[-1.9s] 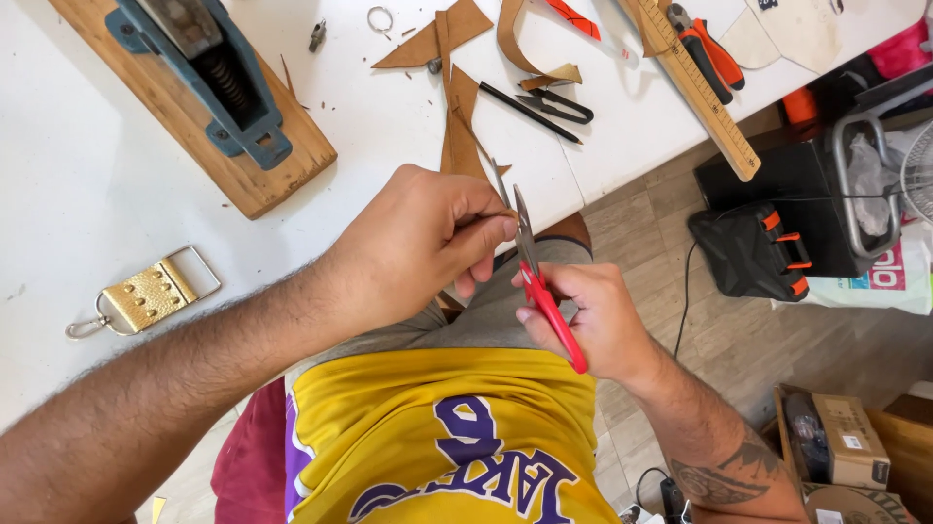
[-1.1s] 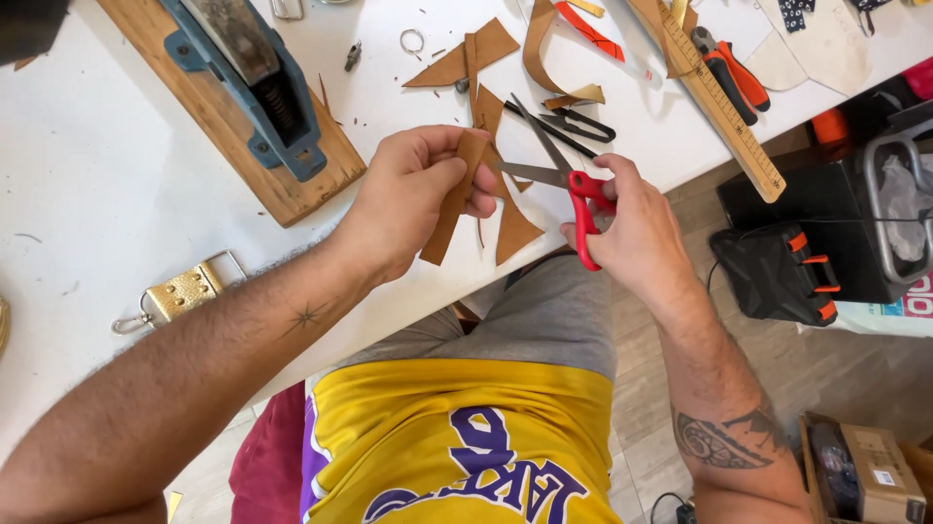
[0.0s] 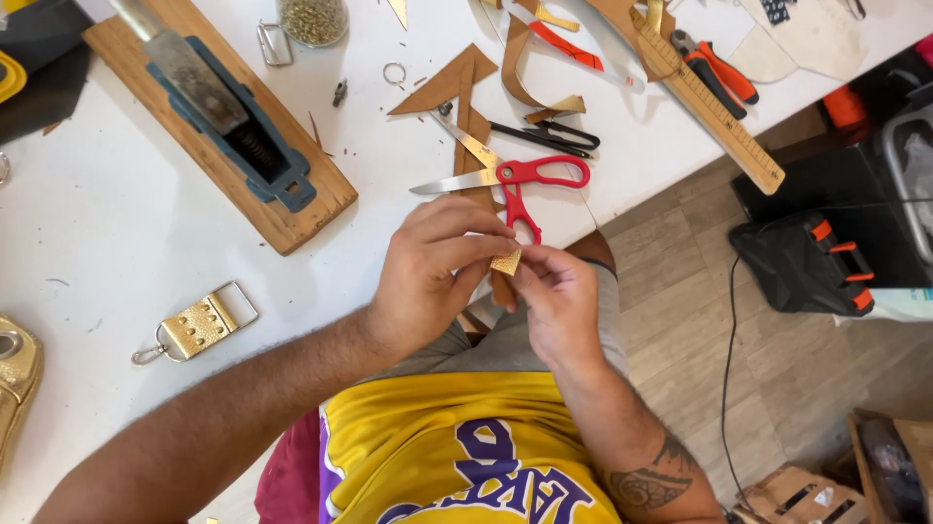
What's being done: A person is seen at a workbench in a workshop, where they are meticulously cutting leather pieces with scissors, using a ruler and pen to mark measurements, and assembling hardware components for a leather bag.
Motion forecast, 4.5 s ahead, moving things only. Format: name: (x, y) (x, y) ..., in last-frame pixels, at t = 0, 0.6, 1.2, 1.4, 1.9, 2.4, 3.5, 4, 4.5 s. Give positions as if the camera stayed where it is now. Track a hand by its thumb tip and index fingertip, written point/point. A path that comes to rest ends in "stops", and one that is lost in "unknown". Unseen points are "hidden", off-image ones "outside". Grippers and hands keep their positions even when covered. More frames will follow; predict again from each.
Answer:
short gold leather strip with brown backing: (504, 263) (524, 246) (498, 258) (495, 241) (504, 241) (498, 254) (500, 260) (558, 236) (571, 293)
left hand: (499, 241)/(516, 242) (503, 247)/(522, 253) (503, 236)/(509, 223) (491, 221)/(494, 201) (489, 237)/(490, 214) (494, 256)/(480, 232) (488, 256)/(493, 244) (391, 72)/(399, 54) (454, 150)/(465, 133)
right hand: (500, 261)/(501, 252) (532, 233)/(526, 212) (489, 260)/(502, 223) (487, 268)/(500, 233) (511, 265)/(524, 231) (511, 262)/(518, 245) (510, 264)/(508, 259) (573, 248)/(572, 241) (584, 300)/(581, 288)

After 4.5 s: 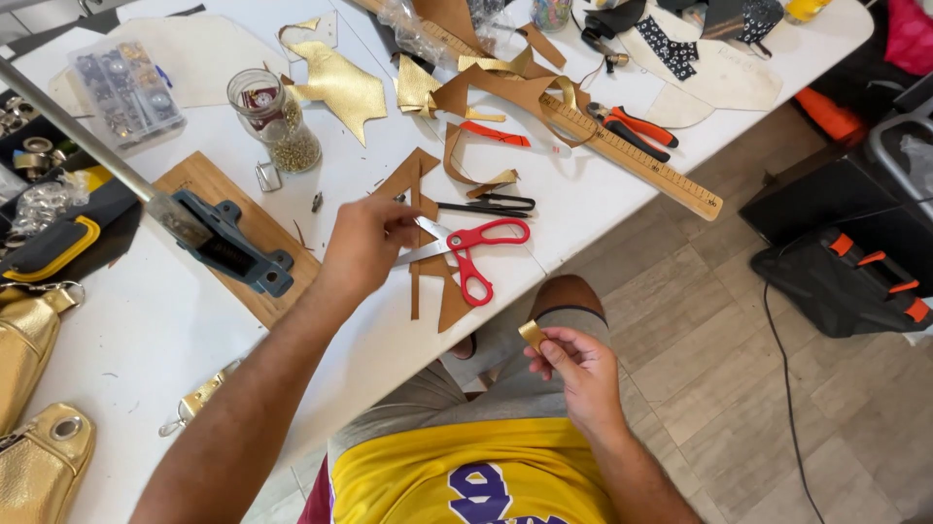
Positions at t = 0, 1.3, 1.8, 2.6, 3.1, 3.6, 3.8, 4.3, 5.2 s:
short gold leather strip with brown backing: (532, 335) (425, 302) (426, 315) (450, 303) (448, 293) (441, 300) (437, 305) (429, 326) (432, 319)
left hand: (409, 229)/(416, 215) (410, 299)/(416, 285) (419, 303)/(423, 283) (414, 299)/(420, 286) (413, 293)/(416, 287) (408, 292)/(411, 283) (412, 298)/(416, 289) (421, 309)/(428, 304) (409, 306)/(413, 301)
right hand: (544, 340)/(542, 329) (450, 298)/(447, 289) (425, 308)/(429, 289) (451, 311)/(471, 301) (465, 297)/(460, 286) (458, 309)/(451, 308) (452, 314)/(444, 312) (432, 320)/(427, 314) (433, 324)/(447, 325)

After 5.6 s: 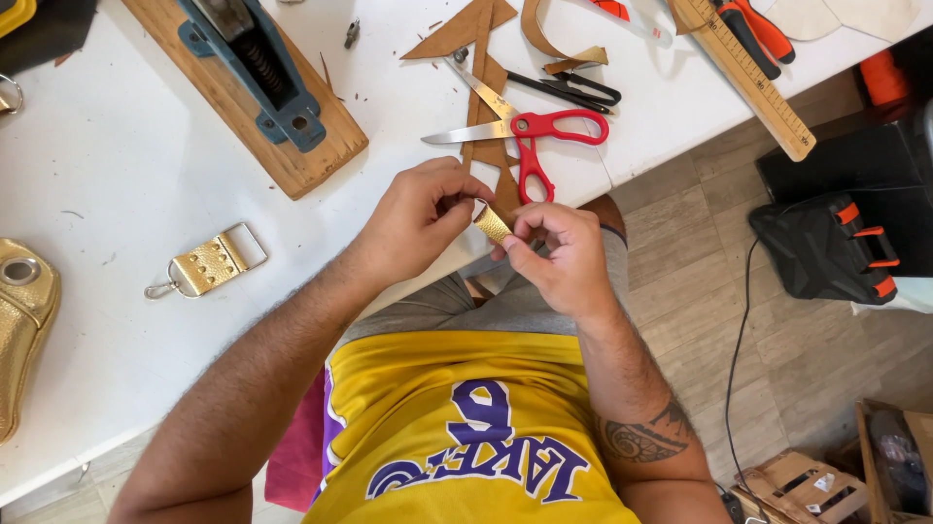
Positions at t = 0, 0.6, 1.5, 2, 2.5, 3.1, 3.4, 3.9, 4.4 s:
short gold leather strip with brown backing: (493, 224) (498, 226) (496, 214) (503, 214) (504, 220) (461, 247) (405, 245) (373, 248) (370, 250)
left hand: (465, 200)/(485, 198) (492, 233)/(497, 188) (483, 223)/(483, 197) (483, 214)/(485, 189) (481, 213)/(489, 194) (445, 228)/(444, 227) (379, 232)/(380, 233) (338, 238)/(340, 228) (357, 257)/(347, 223)
right hand: (494, 243)/(512, 250) (505, 238)/(521, 247) (512, 225)/(517, 203) (520, 220)/(524, 206) (524, 222)/(525, 215) (480, 251)/(485, 240) (449, 254)/(455, 251) (396, 302)/(391, 271) (396, 303)/(389, 271)

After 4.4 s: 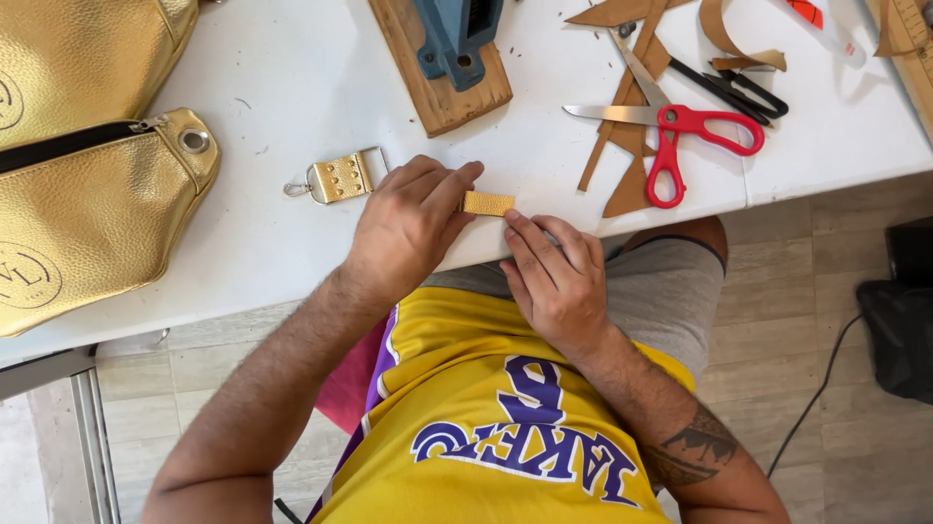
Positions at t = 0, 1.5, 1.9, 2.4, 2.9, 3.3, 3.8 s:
short gold leather strip with brown backing: (488, 204) (480, 216) (476, 213) (440, 260) (433, 230) (450, 213) (457, 224)
small metal key ring: hidden (448, 210) (457, 193) (423, 228) (417, 211) (441, 208) (447, 219)
left hand: (472, 208)/(475, 172) (465, 222)/(457, 204) (464, 204)/(462, 198) (423, 240)/(420, 228) (180, 131)/(161, 117) (136, 113)/(135, 118) (226, 138)/(235, 137)
right hand: (499, 261)/(502, 228) (468, 220)/(476, 206) (462, 221)/(485, 206) (424, 242)/(428, 224) (427, 214)/(422, 212) (453, 215)/(449, 206) (459, 222)/(455, 217)

